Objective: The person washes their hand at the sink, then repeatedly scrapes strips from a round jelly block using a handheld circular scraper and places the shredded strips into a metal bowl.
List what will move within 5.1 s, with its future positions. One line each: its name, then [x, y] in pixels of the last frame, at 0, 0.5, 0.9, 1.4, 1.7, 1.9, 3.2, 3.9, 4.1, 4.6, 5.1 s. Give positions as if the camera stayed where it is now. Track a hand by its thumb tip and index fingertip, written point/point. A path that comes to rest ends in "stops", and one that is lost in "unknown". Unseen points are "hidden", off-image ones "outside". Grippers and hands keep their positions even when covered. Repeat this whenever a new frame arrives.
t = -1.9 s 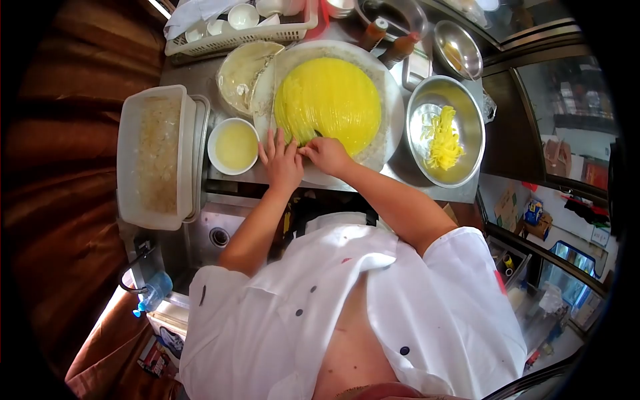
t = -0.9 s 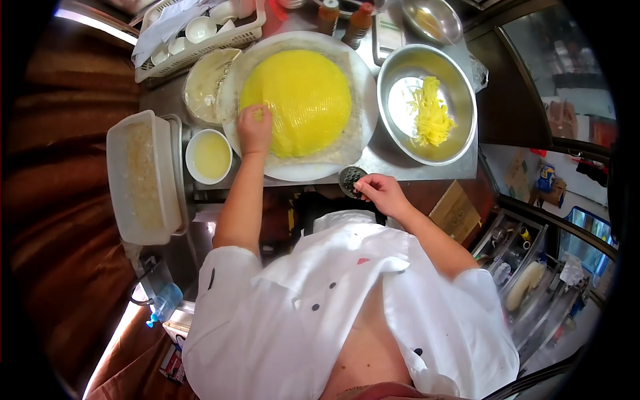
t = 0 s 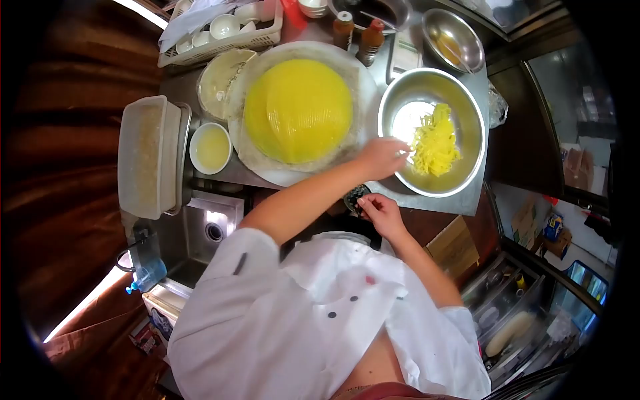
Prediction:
round perforated metal scraper: [357, 200] [267, 66] [273, 68] [269, 103] [274, 127] [277, 140] [357, 209] [365, 210] [332, 160] [284, 56] [277, 91]
bunch of yellow jelly strips: hidden hidden hidden hidden [243, 101] [243, 101] [277, 123] [438, 162] hidden hidden hidden
left hand: [404, 156]/[407, 150] [261, 77]/[256, 69] [264, 75]/[264, 66] [257, 108]/[257, 100] [262, 135]/[261, 125] [265, 148]/[265, 137] [273, 97]/[276, 99] [415, 170]/[425, 159] [326, 137]/[328, 125] [278, 61]/[275, 54] [271, 93]/[270, 84]
right hand: [361, 201]/[359, 204] [262, 70]/[267, 72] [265, 70]/[273, 74] [259, 103]/[270, 108] [264, 131]/[275, 134] [270, 145]/[281, 146] [359, 216]/[359, 217] [367, 215]/[367, 218] [332, 167]/[334, 169] [279, 56]/[285, 60] [272, 88]/[282, 93]

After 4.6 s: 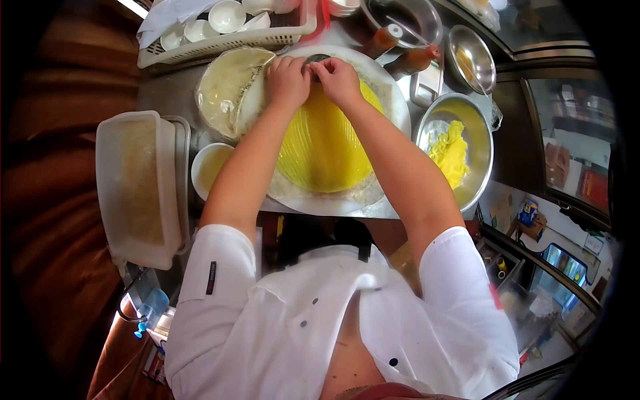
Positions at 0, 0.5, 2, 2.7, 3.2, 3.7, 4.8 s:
round perforated metal scraper: [317, 65] [310, 109] [392, 212] [435, 238] [437, 249] [433, 244] [417, 242]
bunch of yellow jelly strips: hidden hidden [323, 135] [442, 186] [475, 182] hidden hidden
bunch of yellow jelly strips: hidden hidden hidden hidden hidden [427, 165] [441, 170]
left hand: [307, 69]/[304, 60] [301, 110]/[301, 99] [338, 109]/[330, 94] [470, 146]/[467, 147] [467, 167]/[462, 159] [434, 183]/[427, 141] [343, 119]/[333, 97]
right hand: [314, 65]/[318, 70] [307, 107]/[316, 112] [395, 216]/[392, 218] [439, 239]/[435, 240] [441, 251]/[437, 252] [437, 246]/[432, 249] [423, 244]/[418, 246]

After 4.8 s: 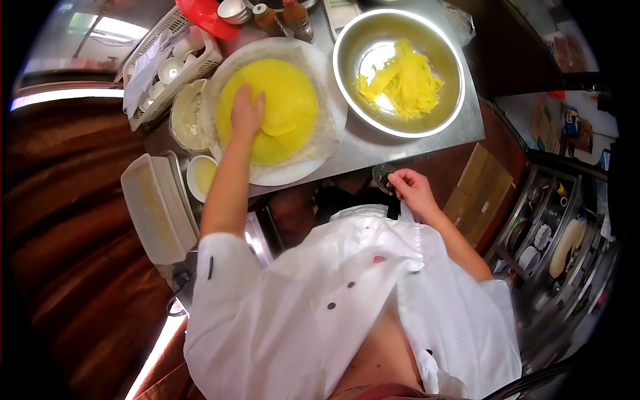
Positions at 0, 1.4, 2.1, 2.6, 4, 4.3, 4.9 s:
round perforated metal scraper: [384, 177] [421, 174] [371, 175] [375, 180] [197, 174] [201, 188] [206, 181]
bunch of yellow jelly strips: hidden hidden [251, 107] [385, 72] hidden hidden hidden
left hand: [263, 96]/[248, 85] [339, 78]/[332, 69] [253, 100]/[248, 95] [382, 75]/[379, 55] [186, 190]/[184, 185] [187, 191]/[183, 186] [198, 182]/[203, 183]
right hand: [391, 177]/[390, 182] [429, 173]/[426, 178] [379, 173]/[379, 178] [383, 176]/[383, 182] [210, 180]/[211, 180] [207, 185]/[209, 187] [196, 173]/[199, 175]

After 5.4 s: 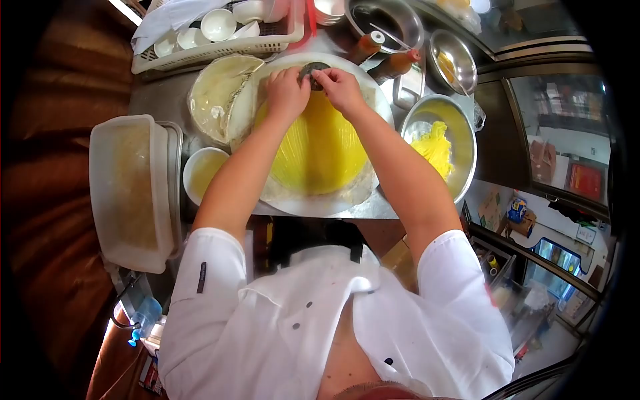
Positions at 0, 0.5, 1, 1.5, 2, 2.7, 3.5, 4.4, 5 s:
round perforated metal scraper: [314, 75] [313, 107] [322, 157] [332, 191] [381, 213] [422, 228] [366, 140] [334, 123] [342, 182]
bunch of yellow jelly strips: hidden hidden [345, 174] [345, 174] [348, 155] [405, 182] [455, 159] hidden hidden
left hand: [305, 77]/[300, 71] [304, 111]/[303, 101] [311, 162]/[310, 152] [319, 179]/[313, 163] [338, 118]/[330, 97] [394, 150]/[391, 142] [354, 135]/[348, 125] [323, 124]/[322, 113] [329, 185]/[329, 172]
right hand: [314, 72]/[313, 79] [311, 106]/[316, 112] [321, 158]/[325, 162] [331, 199]/[335, 202] [384, 221]/[381, 223] [426, 230]/[421, 233] [367, 149]/[366, 152] [330, 121]/[335, 125] [338, 189]/[343, 193]

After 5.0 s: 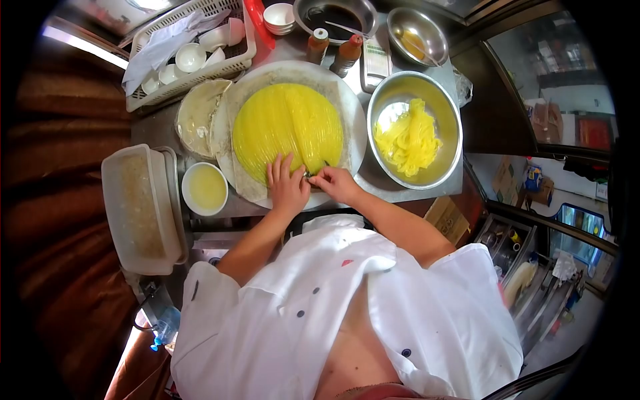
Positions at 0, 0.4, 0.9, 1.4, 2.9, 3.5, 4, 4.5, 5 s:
round perforated metal scraper: [315, 173] [328, 188] [378, 206] [410, 217] [307, 92] [317, 133] [329, 174] [367, 191] [408, 196]
bunch of yellow jelly strips: [305, 130] [305, 130] [337, 133] [408, 169] hidden hidden hidden hidden hidden
left hand: [303, 177]/[300, 166] [311, 102]/[298, 82] [321, 126]/[312, 113] [368, 132]/[358, 122] [296, 97]/[295, 89] [309, 138]/[305, 129] [317, 180]/[315, 173] [329, 108]/[317, 89] [326, 110]/[323, 111]
right hand: [312, 180]/[319, 183] [327, 197]/[335, 198] [379, 212]/[382, 213] [411, 221]/[412, 223] [305, 95]/[310, 99] [317, 136]/[321, 138] [328, 183]/[335, 185] [370, 200]/[373, 201] [412, 203]/[410, 204]

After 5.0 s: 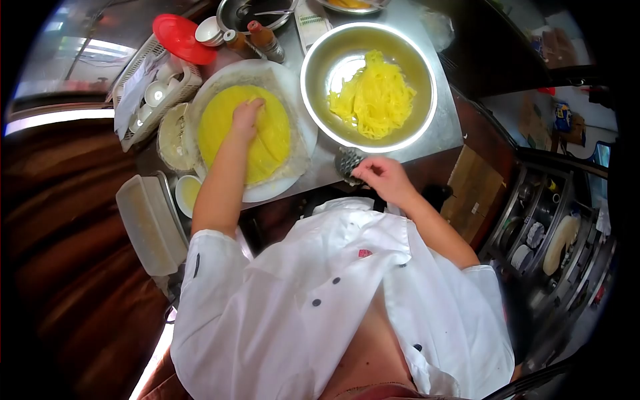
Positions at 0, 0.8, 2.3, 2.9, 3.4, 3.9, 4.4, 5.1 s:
round perforated metal scraper: [351, 164] [405, 114] [271, 111] [282, 136] [284, 148] [289, 162] [347, 175] [369, 180]
bunch of yellow jelly strips: [262, 122] [364, 93] hidden hidden hidden hidden hidden hidden
bunch of yellow jelly strips: hidden hidden hidden [270, 116] [270, 116] [281, 111] [281, 118] [364, 93]
left hand: [262, 99]/[263, 101] [339, 132]/[342, 122] [263, 119]/[260, 113] [271, 141]/[269, 133] [252, 134]/[248, 122] [284, 109]/[269, 92] [281, 117]/[279, 109] [294, 139]/[288, 122]
right hand: [357, 171]/[358, 173] [418, 109]/[412, 116] [270, 118]/[275, 119] [279, 146]/[286, 147] [283, 159]/[290, 157] [290, 172]/[302, 171] [350, 182]/[355, 181] [372, 184]/[375, 186]

